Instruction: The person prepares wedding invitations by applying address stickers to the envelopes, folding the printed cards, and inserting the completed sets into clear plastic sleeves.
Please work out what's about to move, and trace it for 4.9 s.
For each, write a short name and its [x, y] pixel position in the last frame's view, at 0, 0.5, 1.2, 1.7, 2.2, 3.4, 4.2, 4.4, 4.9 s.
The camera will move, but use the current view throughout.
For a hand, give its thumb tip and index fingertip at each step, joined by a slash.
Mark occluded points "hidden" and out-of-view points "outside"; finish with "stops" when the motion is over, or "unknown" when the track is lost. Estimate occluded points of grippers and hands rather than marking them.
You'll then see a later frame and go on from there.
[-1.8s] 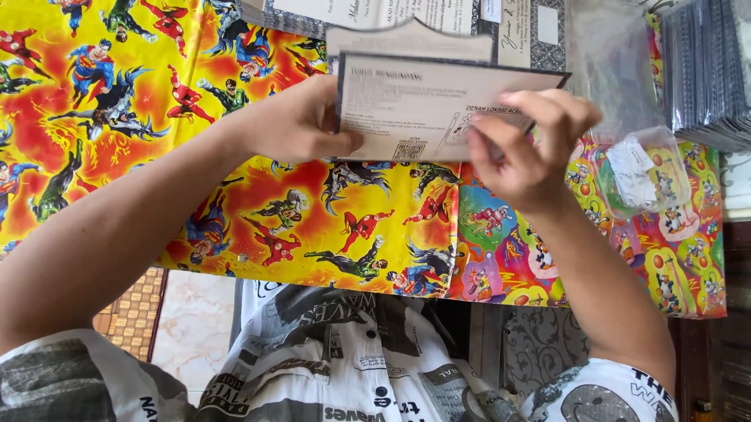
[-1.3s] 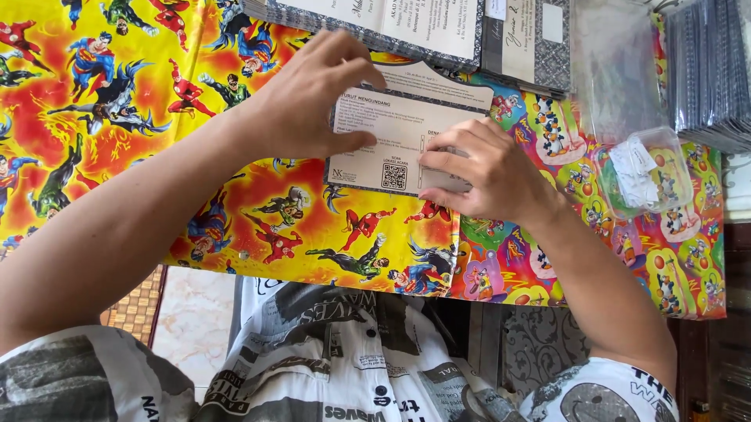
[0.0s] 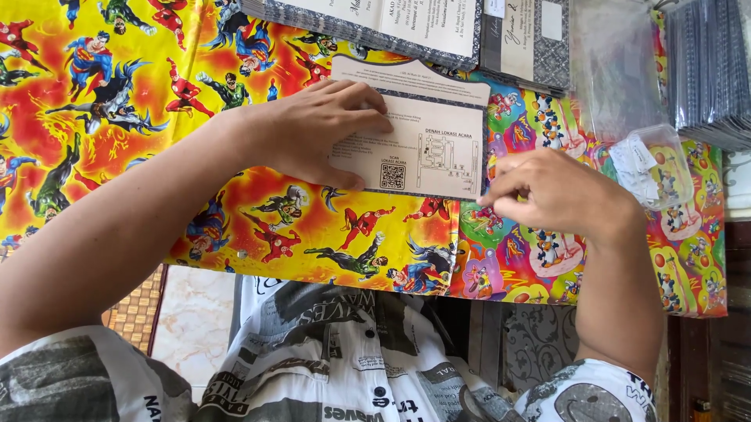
cream invitation card with dark flap and QR code: [407, 143] [363, 175] [344, 166] [345, 167] [344, 159] [427, 168] stops
left hand: [360, 189]/[387, 129] [387, 231]/[357, 190] [386, 216]/[411, 106] [385, 214]/[409, 106] [389, 196]/[395, 90] [389, 162]/[381, 130] [379, 158]/[374, 118] [378, 159]/[385, 114] [379, 158]/[379, 113]
right hand: [501, 191]/[483, 202] [438, 162]/[420, 137] [421, 133]/[411, 108] [408, 238]/[400, 236] [412, 257]/[392, 259] [435, 135]/[420, 122] [487, 134]/[472, 133] [445, 139]/[429, 120] [503, 136]/[490, 127]

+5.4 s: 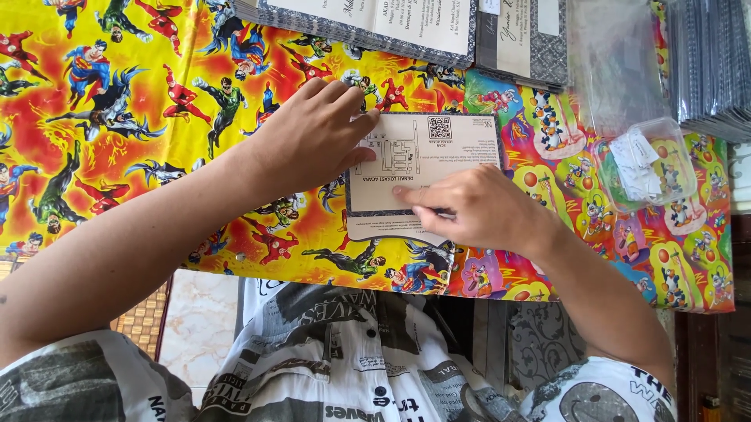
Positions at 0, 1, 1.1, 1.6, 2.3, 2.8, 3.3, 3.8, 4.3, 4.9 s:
cream invitation card with dark flap and QR code: [426, 164] [436, 157] [436, 157] [429, 178] [397, 152] [385, 167] [407, 165] stops
left hand: [375, 159]/[374, 113] [381, 162]/[370, 118] [377, 160]/[362, 120] [379, 186]/[391, 132] [387, 222]/[369, 147] [388, 193]/[384, 151] [372, 117]/[371, 80] [373, 145]/[368, 122] [388, 144]/[383, 125] [359, 135]/[347, 117]
right hand: [419, 198]/[397, 194] [484, 116]/[467, 107] [497, 115]/[483, 99] [467, 126]/[452, 92] [492, 105]/[522, 147] [453, 141]/[457, 133] [443, 114]/[445, 106] [420, 158]/[425, 143] [422, 145]/[412, 124] [494, 140]/[519, 171]

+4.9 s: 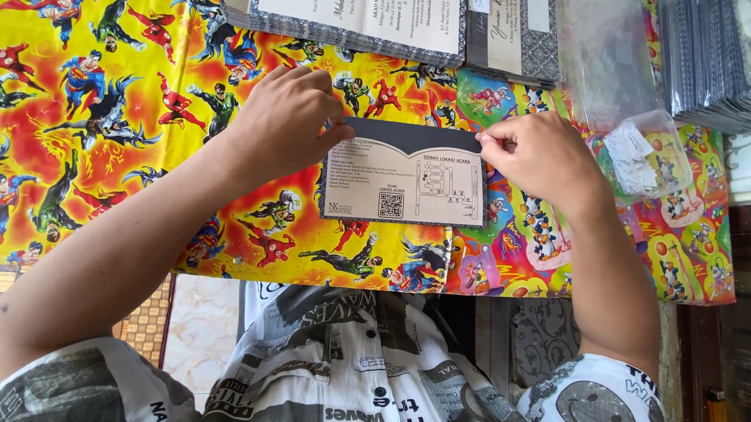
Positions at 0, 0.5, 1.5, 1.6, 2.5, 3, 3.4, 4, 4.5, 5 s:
cream invitation card with dark flap and QR code: [404, 171] [402, 172] [400, 184] [401, 187] [382, 174] [374, 193] [360, 198] [406, 195] [433, 187] [425, 184]
left hand: [353, 138]/[340, 120] [349, 136]/[339, 112] [365, 149]/[364, 131] [373, 155]/[370, 135] [333, 112]/[325, 115] [366, 140]/[363, 133] [381, 151]/[374, 144] [378, 145]/[374, 143] [375, 143]/[369, 142] [371, 131]/[367, 127]
right hand: [486, 139]/[512, 169] [426, 153]/[433, 123] [415, 143]/[416, 131] [408, 145]/[408, 135] [444, 133]/[451, 138] [434, 137]/[434, 143] [418, 143]/[417, 147] [454, 126]/[455, 128] [465, 126]/[469, 126] [446, 127]/[453, 135]

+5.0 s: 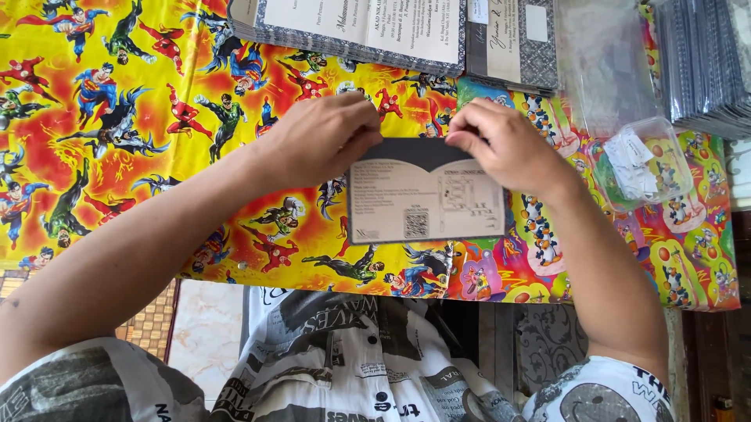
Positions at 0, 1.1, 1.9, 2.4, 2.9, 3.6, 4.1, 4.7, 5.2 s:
cream invitation card with dark flap and QR code: [426, 190] [392, 170] [396, 169] [392, 170] [409, 191] [411, 192] [412, 194] [393, 180] [392, 172]
clear plastic sleeve: [607, 66] [606, 66] [607, 64] [600, 48] [534, 26] stops
left hand: [373, 138]/[369, 134] [340, 112]/[329, 112] [347, 124]/[338, 111] [345, 134]/[336, 116] [369, 148]/[363, 137] [378, 151]/[375, 144] [381, 150]/[375, 144] [372, 130]/[363, 122] [369, 120]/[359, 116]
right hand: [446, 133]/[453, 141] [586, 97]/[589, 84] [653, 40]/[643, 40] [567, 55]/[561, 40] [422, 150]/[420, 139] [415, 148]/[419, 144] [434, 140]/[436, 143] [449, 129]/[455, 137] [457, 123]/[463, 130]

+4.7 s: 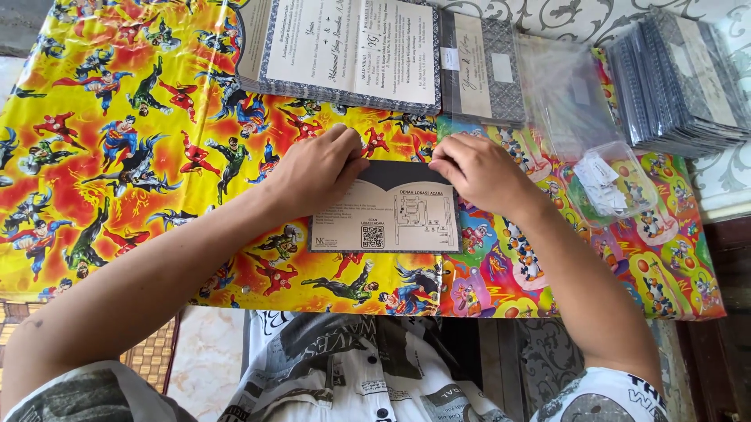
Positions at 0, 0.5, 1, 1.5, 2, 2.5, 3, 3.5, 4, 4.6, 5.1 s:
cream invitation card with dark flap and QR code: [384, 206] [383, 199] [381, 203] [393, 226] [375, 216] [397, 227] [412, 204] [389, 225] [387, 220] [407, 205] [381, 190]
left hand: [363, 163]/[354, 157] [359, 155]/[351, 152] [358, 156]/[350, 153] [377, 182]/[370, 179] [362, 171]/[361, 169] [380, 179]/[378, 181] [345, 150]/[342, 156] [363, 176]/[359, 176] [371, 174]/[366, 169] [347, 153]/[342, 155] [321, 136]/[312, 141]
right hand: [430, 160]/[437, 167] [437, 154]/[443, 160] [435, 159]/[442, 166] [394, 182]/[399, 182] [415, 169]/[422, 172] [395, 178]/[400, 181] [447, 157]/[456, 164] [417, 169]/[423, 175] [418, 168]/[422, 170] [461, 149]/[470, 157] [512, 135]/[536, 110]

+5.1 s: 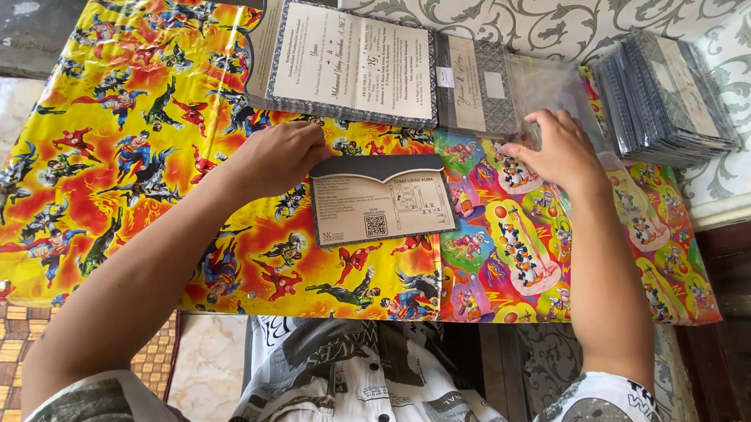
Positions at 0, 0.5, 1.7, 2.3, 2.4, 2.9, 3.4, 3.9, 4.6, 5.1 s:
clear plastic sleeve: [483, 89] [483, 89] [483, 89] [486, 89] [489, 89] [531, 91] [535, 88] [539, 89] [538, 84] [632, 64]
left hand: [325, 148]/[316, 153] [330, 151]/[318, 156] [330, 156]/[321, 156] [344, 180]/[356, 175] [341, 179]/[353, 176] [335, 176]/[354, 178] [381, 176]/[383, 162] [447, 137]/[440, 114] [443, 147]/[452, 125] [442, 145]/[448, 129]
right hand: [505, 146]/[527, 123] [519, 148]/[529, 125] [478, 157]/[497, 119] [512, 118]/[515, 109] [518, 110]/[521, 103] [545, 97]/[541, 91] [565, 85]/[560, 80] [570, 87]/[571, 69] [539, 88]/[552, 76] [612, 70]/[644, 48]

